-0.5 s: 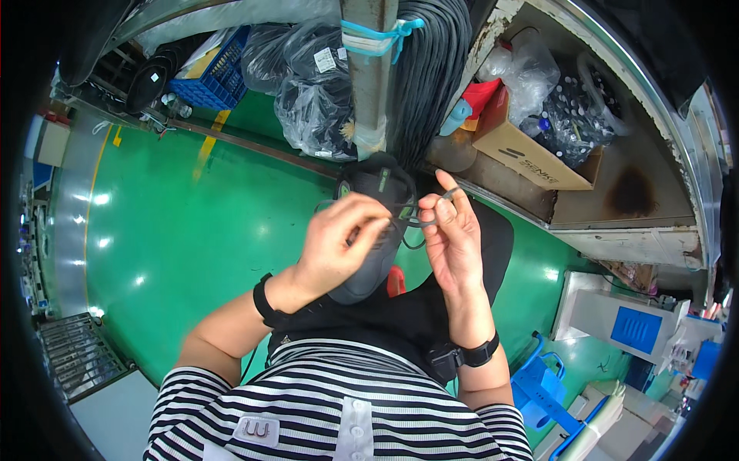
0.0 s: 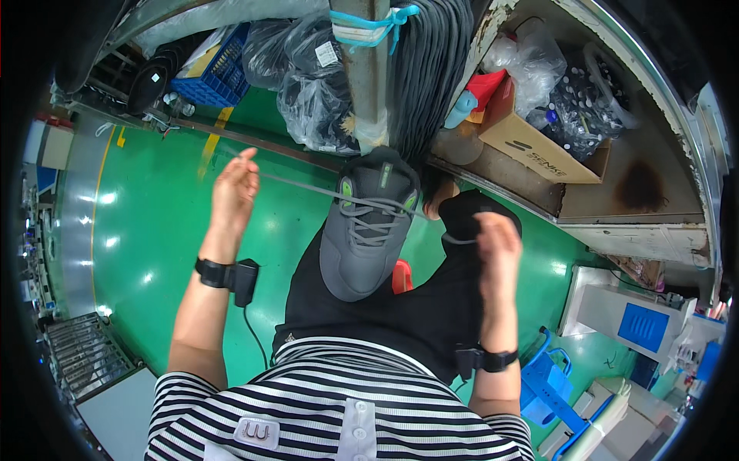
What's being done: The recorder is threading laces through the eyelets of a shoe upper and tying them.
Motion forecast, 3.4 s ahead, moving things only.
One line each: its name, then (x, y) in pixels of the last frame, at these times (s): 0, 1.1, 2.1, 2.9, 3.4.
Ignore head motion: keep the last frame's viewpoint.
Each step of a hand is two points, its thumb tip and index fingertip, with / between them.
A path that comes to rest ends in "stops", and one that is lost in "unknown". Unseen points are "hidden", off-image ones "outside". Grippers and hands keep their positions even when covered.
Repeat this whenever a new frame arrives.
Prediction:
gray shoelace: (374, 214) (372, 217) (364, 218) (357, 219) (351, 219)
left hand: (245, 150)/(257, 147) (333, 189)/(333, 194) (338, 197)/(334, 197) (345, 190)/(340, 174) (339, 184)/(333, 197)
right hand: (488, 220)/(481, 218) (420, 203)/(421, 189) (378, 194)/(369, 179) (364, 200)/(361, 184) (355, 197)/(355, 189)

